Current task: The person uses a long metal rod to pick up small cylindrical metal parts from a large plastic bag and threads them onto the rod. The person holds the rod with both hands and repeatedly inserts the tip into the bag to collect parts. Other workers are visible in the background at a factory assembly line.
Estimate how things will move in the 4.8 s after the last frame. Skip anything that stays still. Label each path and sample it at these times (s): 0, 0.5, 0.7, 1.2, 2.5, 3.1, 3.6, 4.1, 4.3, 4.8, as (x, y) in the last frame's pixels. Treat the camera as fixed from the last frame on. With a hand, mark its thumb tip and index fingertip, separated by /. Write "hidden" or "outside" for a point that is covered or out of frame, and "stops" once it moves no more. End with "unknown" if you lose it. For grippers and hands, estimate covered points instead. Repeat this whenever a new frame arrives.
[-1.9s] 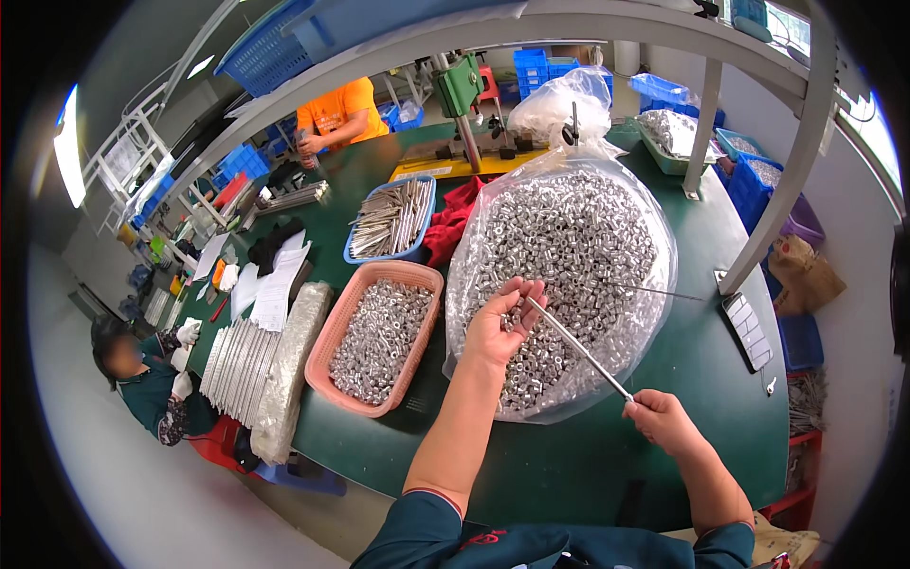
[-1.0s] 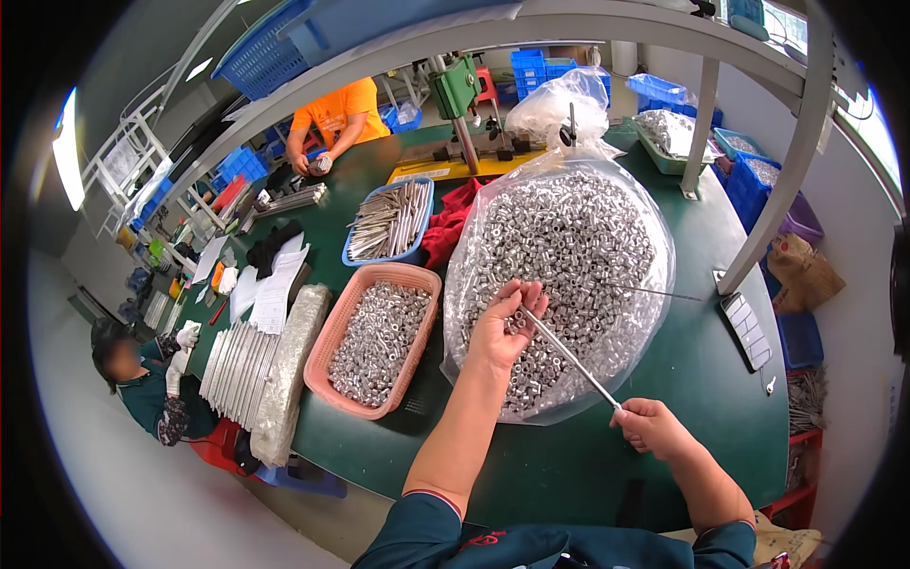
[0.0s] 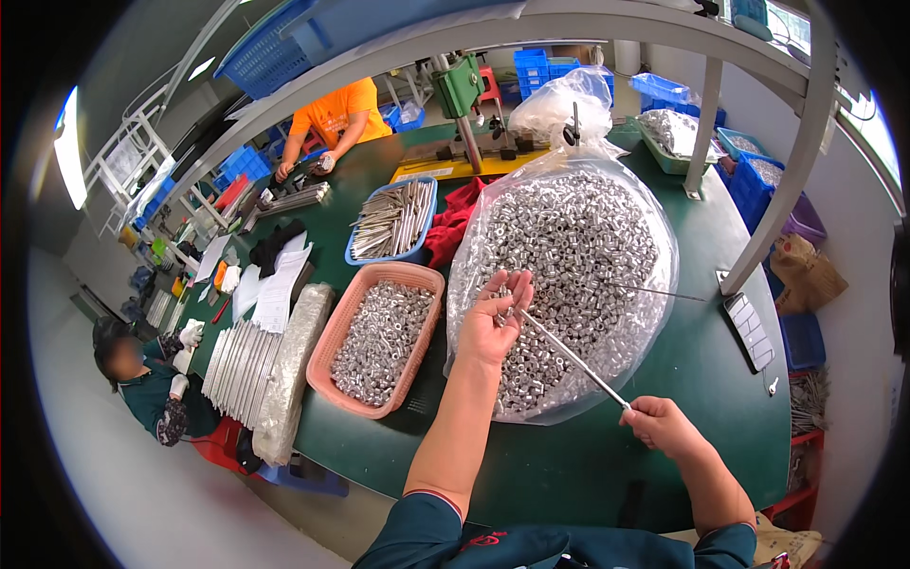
handful of small cylindrical metal parts: (503, 307) (508, 308) (511, 310) (523, 316) (517, 317) (522, 318) (509, 307) stops
left hand: (510, 299)/(503, 276) (518, 303)/(513, 279) (522, 305)/(516, 282) (516, 287)/(524, 291) (523, 299)/(523, 284) (523, 299)/(524, 286) (518, 304)/(510, 279) stops
right hand: (628, 414)/(623, 426) (636, 412)/(638, 417) (639, 413)/(642, 416) (628, 411)/(623, 422) (632, 409)/(630, 419) (628, 407)/(624, 418) stops

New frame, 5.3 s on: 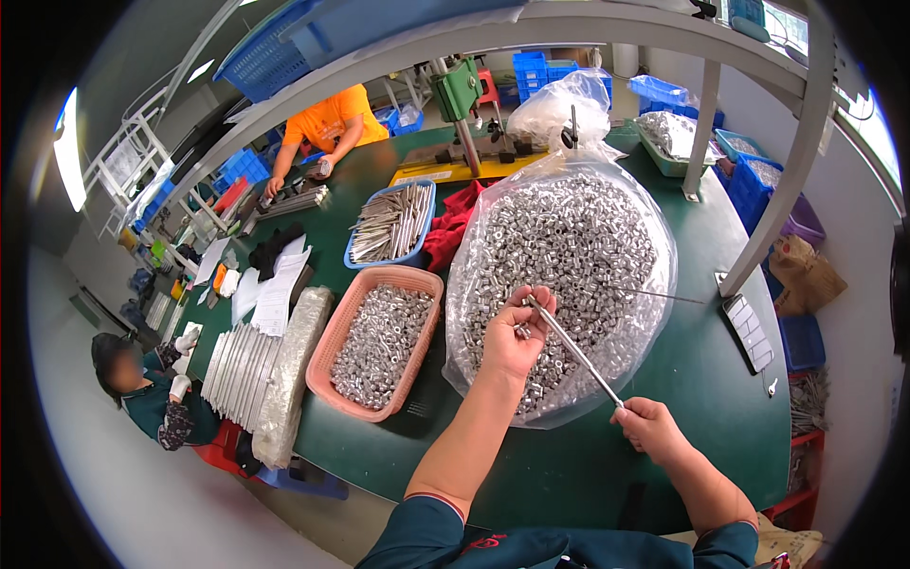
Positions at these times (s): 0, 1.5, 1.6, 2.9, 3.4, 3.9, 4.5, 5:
long metal rod: (577, 354) (565, 377) (567, 375) (569, 364) (567, 369) (565, 369) (563, 366) (579, 366)
handful of small cylindrical metal parts: (523, 321) (506, 310) (506, 310) (510, 306) (509, 314) (516, 313) (521, 311) (544, 321)
left hand: (527, 310)/(524, 292) (498, 286)/(503, 279) (499, 286)/(505, 280) (491, 286)/(513, 280) (502, 288)/(508, 278) (511, 290)/(516, 278) (506, 287)/(520, 286) (522, 291)/(552, 299)

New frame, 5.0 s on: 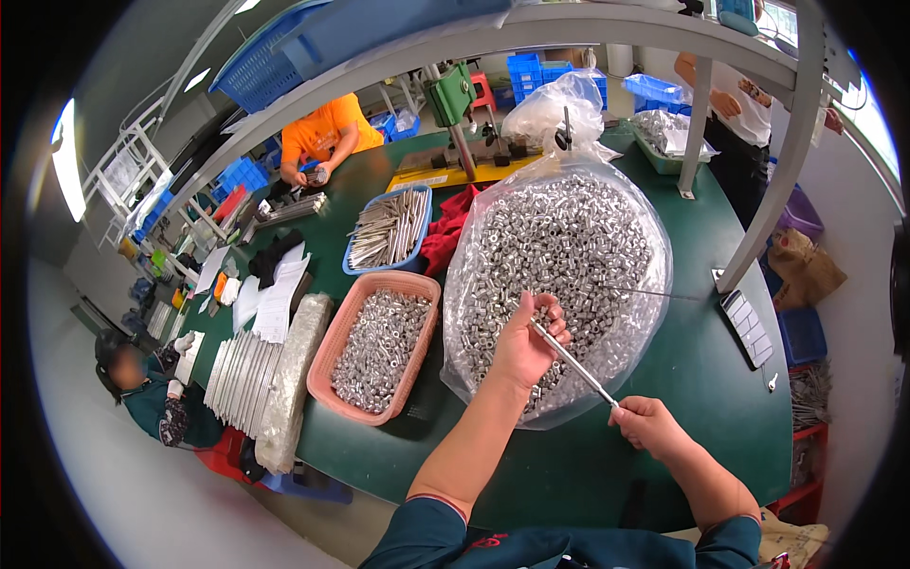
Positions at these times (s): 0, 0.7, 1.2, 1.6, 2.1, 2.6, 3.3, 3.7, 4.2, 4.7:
handful of small cylindrical metal parts: (539, 321) (495, 311) (496, 314) (496, 311) (509, 315) stops
left hand: (516, 292)/(547, 300) (494, 301)/(491, 283) (497, 302)/(492, 283) (497, 300)/(493, 284) (508, 307)/(506, 290) (508, 309)/(505, 284) (498, 294)/(502, 283) (493, 292)/(498, 285) (497, 290)/(504, 288) (507, 295)/(511, 294)
right hand: (614, 412)/(613, 425) (620, 410)/(616, 423) (614, 413)/(613, 419) (618, 409)/(617, 416) (622, 413)/(620, 424) (623, 414)/(622, 422) (611, 410)/(608, 415) (608, 409)/(606, 412) (613, 404)/(611, 406) (623, 399)/(626, 397)

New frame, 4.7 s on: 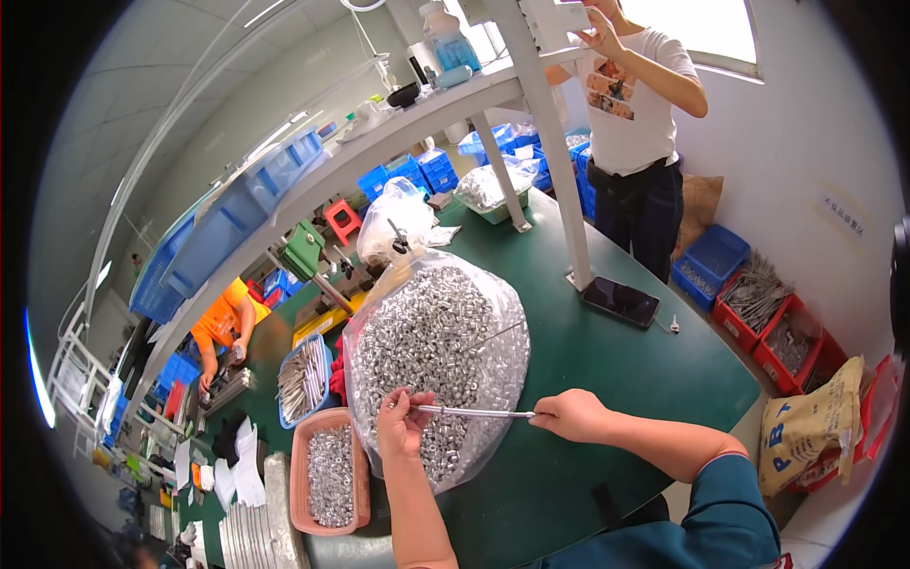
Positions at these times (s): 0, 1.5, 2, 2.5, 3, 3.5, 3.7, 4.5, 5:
left hand: (401, 394)/(404, 391) (387, 395)/(404, 395) (397, 392)/(413, 399) (404, 392)/(417, 402) (388, 390)/(417, 393) (387, 391)/(417, 395) (394, 391)/(420, 396) (409, 389)/(437, 392) (394, 393)/(414, 385)
right hand: (531, 425)/(538, 422) (526, 435)/(533, 439) (534, 426)/(541, 421) (540, 422)/(547, 420) (534, 431)/(542, 441) (538, 426)/(547, 435) (536, 428)/(546, 438) (532, 432)/(538, 443) (537, 426)/(543, 436)

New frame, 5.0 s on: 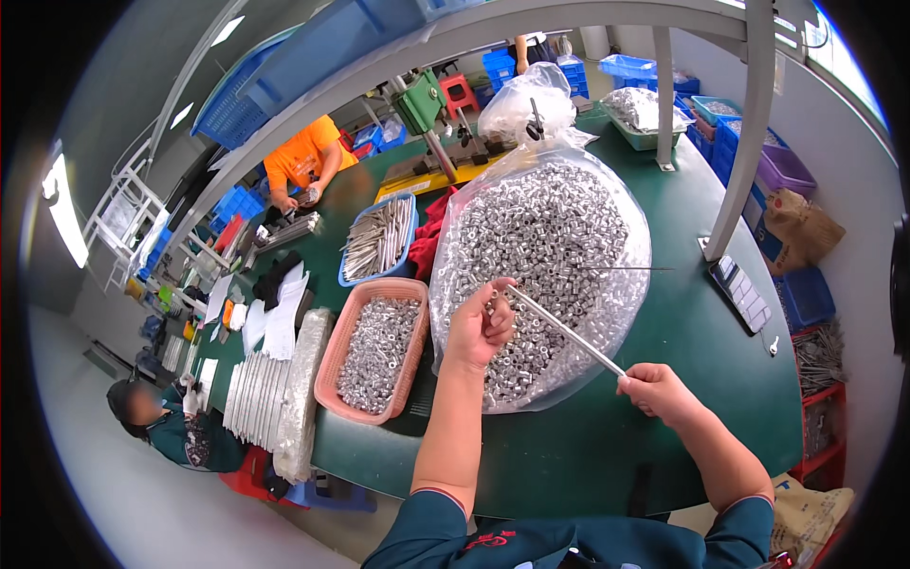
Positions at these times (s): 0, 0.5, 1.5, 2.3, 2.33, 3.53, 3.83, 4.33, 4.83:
long metal rod: (569, 333) (565, 343) (563, 336) (563, 346) (563, 346) (556, 347) (557, 348) (562, 352) (551, 347)
handful of small cylindrical metal parts: (492, 307) (488, 314) (491, 301) (493, 305) (493, 305) (475, 300) (476, 298) (483, 303) (487, 298)
left hand: (488, 286)/(512, 284) (493, 290)/(508, 297) (480, 283)/(501, 281) (489, 293)/(493, 277) (489, 292)/(493, 277) (489, 302)/(472, 273) (491, 306)/(478, 275) (494, 309)/(486, 281) (479, 285)/(485, 276)
right hand: (622, 382)/(621, 394) (618, 385)/(620, 392) (619, 385)/(617, 398) (616, 392)/(616, 401) (616, 392)/(616, 401) (613, 395)/(611, 407) (615, 392)/(615, 400) (616, 387)/(624, 390) (608, 398)/(608, 413)

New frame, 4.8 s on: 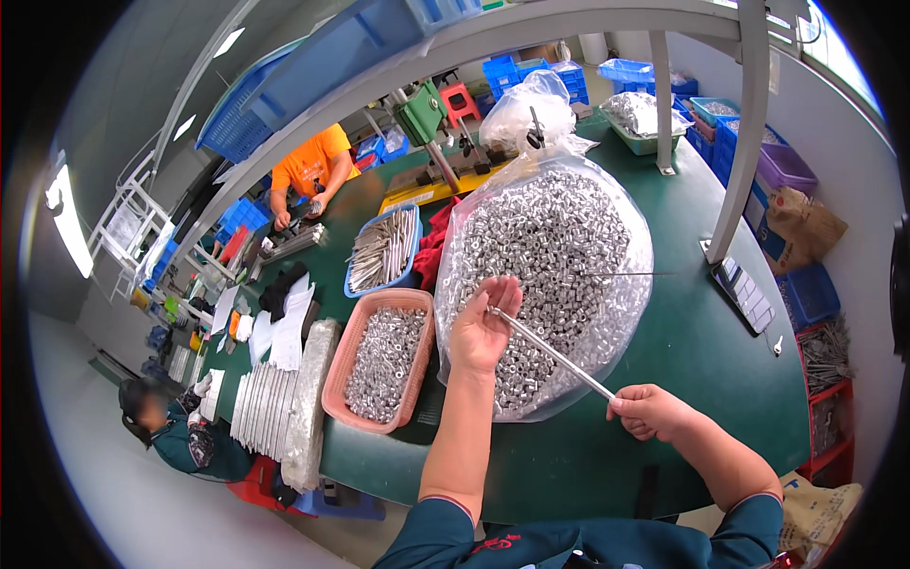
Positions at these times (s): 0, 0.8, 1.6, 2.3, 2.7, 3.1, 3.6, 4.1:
long metal rod: (556, 354) (567, 344) (562, 356) (560, 351) (560, 355) (560, 353) (559, 333) (406, 363)
left hand: (483, 294)/(490, 285) (485, 293)/(505, 288) (501, 301)/(500, 281) (462, 288)/(515, 279) (478, 290)/(500, 272) (491, 293)/(504, 273) (491, 307)/(468, 280) (462, 387)/(468, 355)
right hand: (613, 403)/(613, 418) (620, 395)/(619, 407) (612, 402)/(612, 414) (614, 401)/(613, 412) (612, 403)/(613, 415) (611, 404)/(612, 416) (609, 391)/(613, 401) (472, 383)/(487, 391)

